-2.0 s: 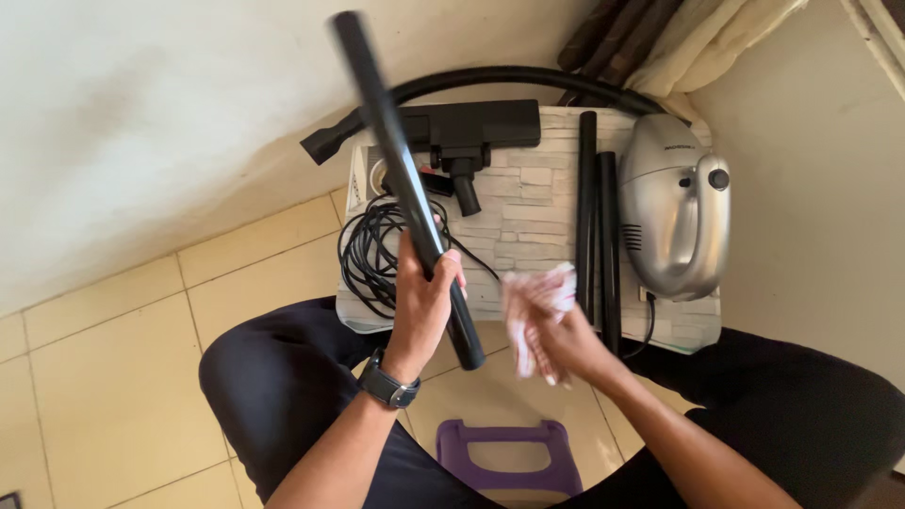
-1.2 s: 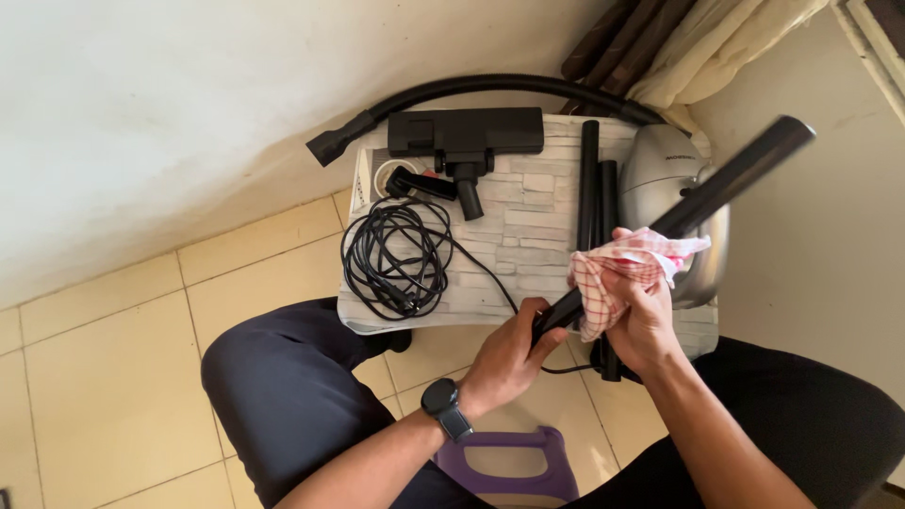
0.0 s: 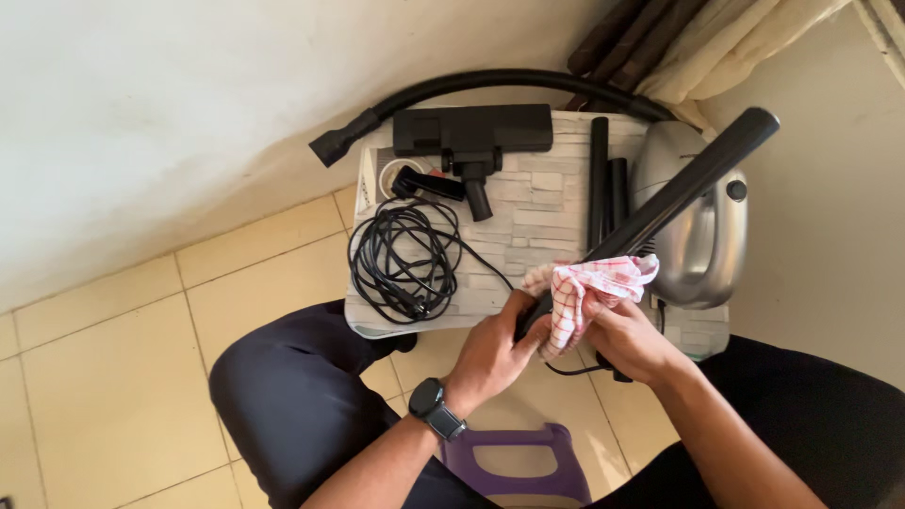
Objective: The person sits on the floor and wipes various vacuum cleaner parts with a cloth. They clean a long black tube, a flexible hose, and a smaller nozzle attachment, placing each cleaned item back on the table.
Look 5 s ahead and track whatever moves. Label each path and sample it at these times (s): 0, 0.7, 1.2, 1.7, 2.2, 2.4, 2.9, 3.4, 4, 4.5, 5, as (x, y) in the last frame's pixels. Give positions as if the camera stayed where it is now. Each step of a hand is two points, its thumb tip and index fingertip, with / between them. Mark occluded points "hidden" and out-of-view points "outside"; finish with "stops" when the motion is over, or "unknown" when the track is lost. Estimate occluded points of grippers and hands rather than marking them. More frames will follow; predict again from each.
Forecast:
black vacuum extension tube: (639, 229) (671, 254) (676, 275) (657, 249) (665, 257) (642, 245) (659, 280) (662, 270) (654, 264) (673, 283) (693, 303)
red and white checkered cloth: (587, 293) (624, 288) (718, 252) (608, 290) (634, 286) (594, 289) (701, 262) (734, 250) (603, 303) (731, 259) (844, 243)
left hand: (553, 320)/(538, 302) (571, 345)/(549, 326) (576, 351)/(555, 329) (567, 347)/(546, 315) (558, 341)/(540, 314) (563, 347)/(545, 313) (570, 345)/(548, 335) (560, 327)/(526, 302) (569, 336)/(557, 356) (580, 343)/(543, 354) (569, 352)/(552, 363)
right hand: (587, 298)/(560, 283) (615, 302)/(591, 288) (714, 248)/(686, 229) (592, 295)/(583, 277) (629, 288)/(592, 270) (580, 299)/(567, 286) (709, 275)/(661, 252) (740, 239)/(704, 232) (581, 313)/(559, 295) (722, 246)/(684, 252) outside/(861, 246)

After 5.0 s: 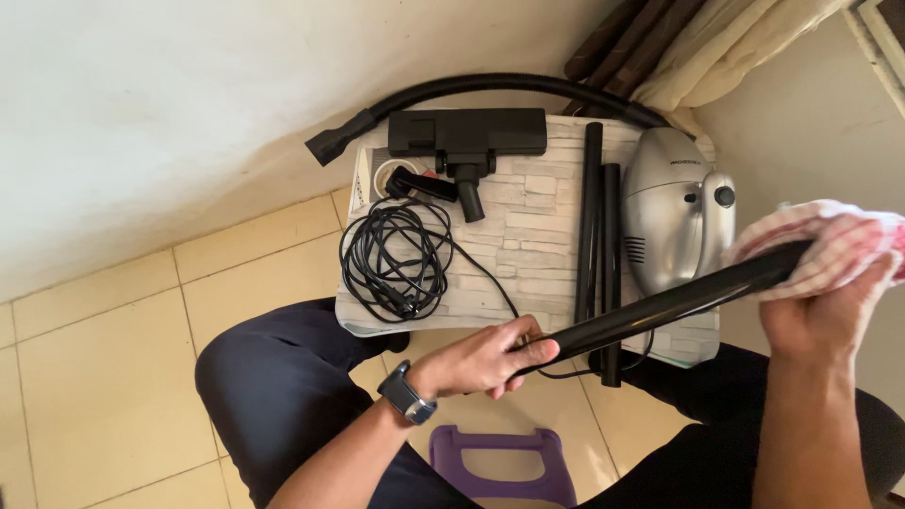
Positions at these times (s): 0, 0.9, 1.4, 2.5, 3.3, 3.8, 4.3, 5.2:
black vacuum extension tube: (676, 303) (646, 277) (675, 300) (643, 286) (604, 258) (652, 271) (595, 271) (420, 265)
red and white checkered cloth: (827, 246) (666, 271) (795, 252) (702, 254) (586, 296) (808, 242) (619, 290) (527, 344)
left hand: (551, 348)/(537, 360) (577, 358)/(551, 349) (582, 367)/(553, 368) (574, 347)/(553, 370) (547, 320)/(554, 330) (565, 352)/(569, 332) (555, 360)/(543, 347) (362, 216)/(375, 223)
right hand: outside/(843, 250) (679, 258)/(657, 250) (855, 229)/(784, 235) (715, 229)/(666, 240) (566, 300)/(555, 296) (848, 218)/(777, 214) (574, 301)/(566, 278) (507, 370)/(515, 352)

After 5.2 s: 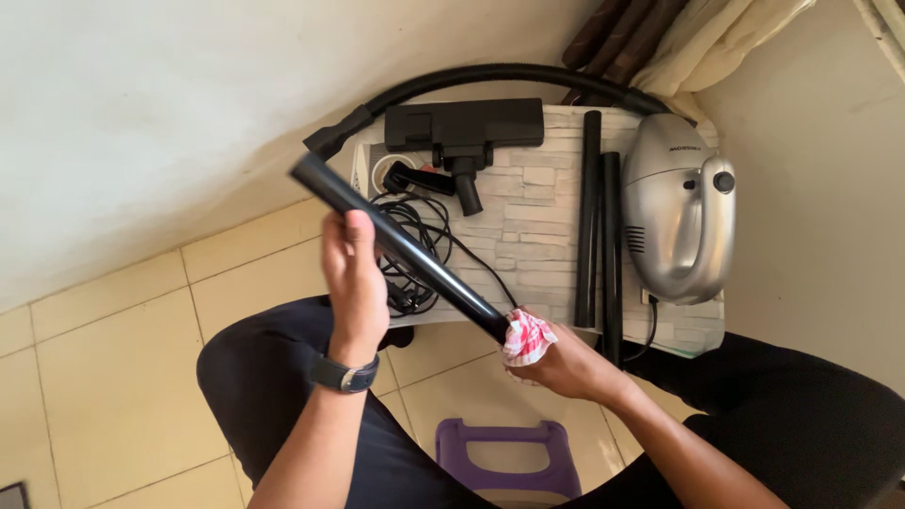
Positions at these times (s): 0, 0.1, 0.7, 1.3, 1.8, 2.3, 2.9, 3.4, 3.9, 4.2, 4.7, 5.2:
black vacuum extension tube: (419, 262) (399, 257) (429, 279) (570, 209) (561, 218) (552, 221) stops
black vacuum extension tube: (588, 218) (588, 218) (588, 218) (588, 218) (588, 218) (588, 218) (588, 218) (602, 219) (611, 228) (605, 189) (617, 212) (628, 225)
red and white checkered cloth: (527, 339) (534, 335) (516, 364) (565, 286) (569, 282) (541, 297) (699, 244) (785, 237) (789, 237) (646, 262) (593, 283) (620, 266)
left hand: (356, 213)/(370, 220) (318, 215)/(338, 214) (385, 224)/(397, 224) (455, 245)/(427, 213) (461, 248)/(434, 217) (466, 252)/(440, 220) (494, 288)/(492, 263) (621, 311)/(593, 262) (613, 287)/(598, 281) (560, 273)/(559, 282) (546, 314)/(542, 312) (556, 322)/(544, 326)
right hand: (508, 366)/(516, 347) (522, 366)/(525, 346) (495, 383)/(488, 345) (544, 287)/(539, 297) (556, 288)/(560, 268) (542, 319)/(538, 279) (678, 244)/(681, 211) (770, 214)/(788, 197) (771, 214)/(784, 197) (682, 239)/(635, 217) (591, 279)/(566, 279) (638, 242)/(594, 247)

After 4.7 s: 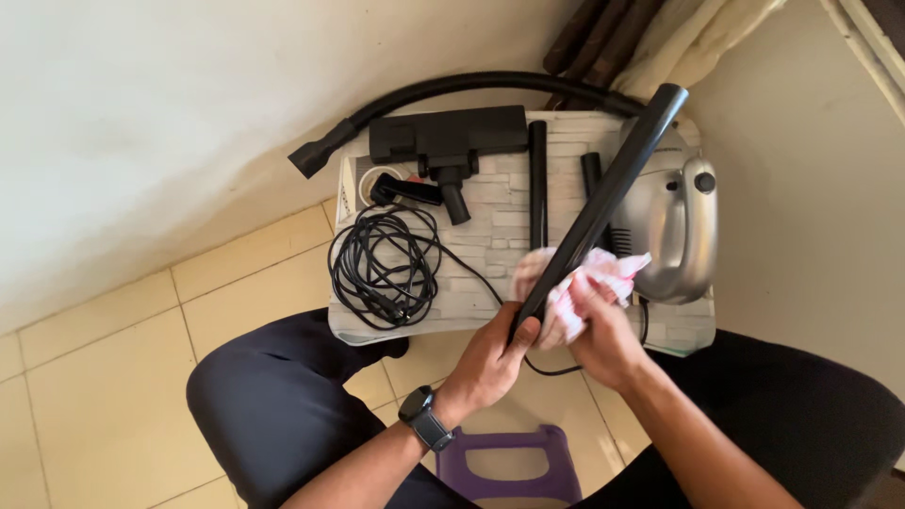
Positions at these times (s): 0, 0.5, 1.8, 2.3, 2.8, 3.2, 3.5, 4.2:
black vacuum extension tube: (594, 219) (611, 232) (634, 236) (599, 244) (639, 258) (625, 236) (633, 243) (632, 235)
red and white checkered cloth: (580, 287) (605, 269) (618, 270) (562, 295) (650, 259) (579, 290) (625, 263) (608, 271)
left hand: (534, 321)/(531, 318) (544, 328)/(534, 332) (544, 333)/(530, 327) (538, 336)/(521, 319) (552, 347)/(533, 340) (526, 324)/(524, 314) (537, 325)/(527, 321) (544, 333)/(535, 326)
right hand: (578, 283)/(553, 284) (621, 244)/(578, 251) (609, 261)/(596, 279) (545, 303)/(539, 299) (636, 250)/(628, 252) (554, 300)/(547, 280) (612, 257)/(604, 253) (589, 277)/(583, 266)

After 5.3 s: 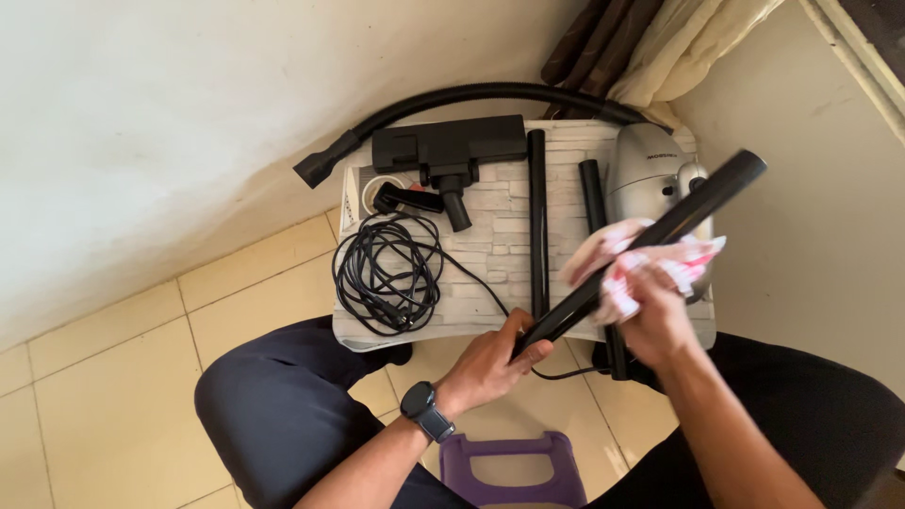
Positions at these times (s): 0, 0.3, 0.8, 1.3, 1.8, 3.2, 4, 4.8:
black vacuum extension tube: (632, 259) (601, 248) (624, 263) (622, 248) (607, 252) (490, 185) (355, 181) (344, 174)
red and white checkered cloth: (639, 266) (571, 298) (628, 270) (617, 269) (573, 294) (773, 230) (734, 242) (742, 245)
left hand: (552, 345)/(534, 332) (536, 325)/(537, 319) (551, 345)/(538, 328) (534, 323)/(536, 329) (525, 317)/(534, 327) (466, 275)/(449, 275) (367, 240)/(366, 246) (367, 237)/(368, 248)
right hand: (628, 266)/(617, 272) (544, 302)/(541, 287) (619, 259)/(609, 258) (588, 265)/(584, 247) (549, 300)/(546, 294) (773, 207)/(770, 200) (698, 239)/(700, 243) (706, 238)/(715, 240)

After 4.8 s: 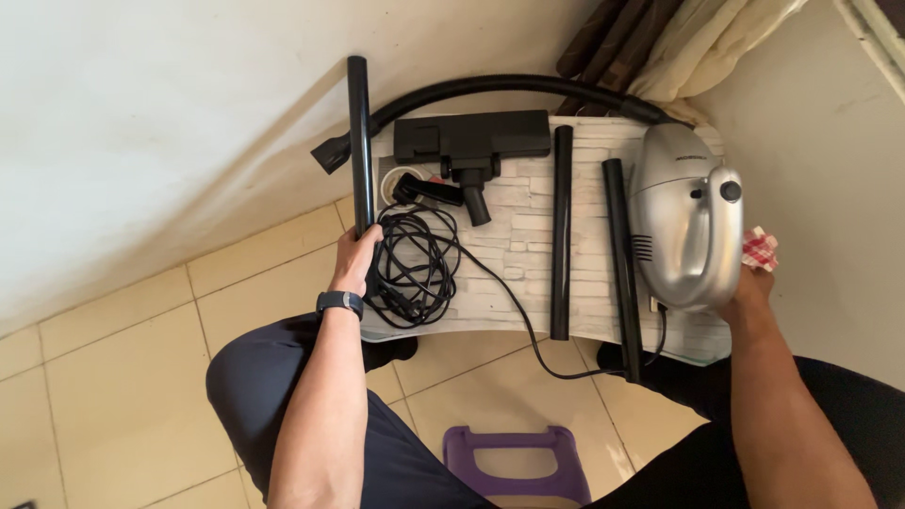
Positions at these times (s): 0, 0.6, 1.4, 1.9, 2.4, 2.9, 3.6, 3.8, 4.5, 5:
black vacuum extension tube: (361, 163) (431, 130) (570, 240) (612, 262) (679, 258) (643, 217) (621, 279) (605, 250) (595, 259) (596, 244)
red and white checkered cloth: (759, 250) (848, 195) (604, 287) (606, 293) (688, 263) (633, 244) (673, 250) (583, 289) (599, 270) (603, 265)
left hand: (380, 227)/(380, 238) (438, 248)/(431, 250) (540, 314)/(541, 312) (578, 351)/(566, 318) (481, 268)/(491, 239) (551, 323)/(544, 278) (567, 333)/(560, 320) (542, 307)/(551, 304) (558, 322)/(553, 303) (548, 310)/(541, 309)
right hand: (723, 242)/(732, 244) (892, 182)/(843, 189) (619, 277)/(570, 286) (587, 292)/(580, 294) (671, 248)/(664, 236) (613, 236)/(604, 227) (651, 246)/(641, 246) (562, 307)/(561, 294) (580, 275)/(575, 279) (577, 273)/(572, 283)

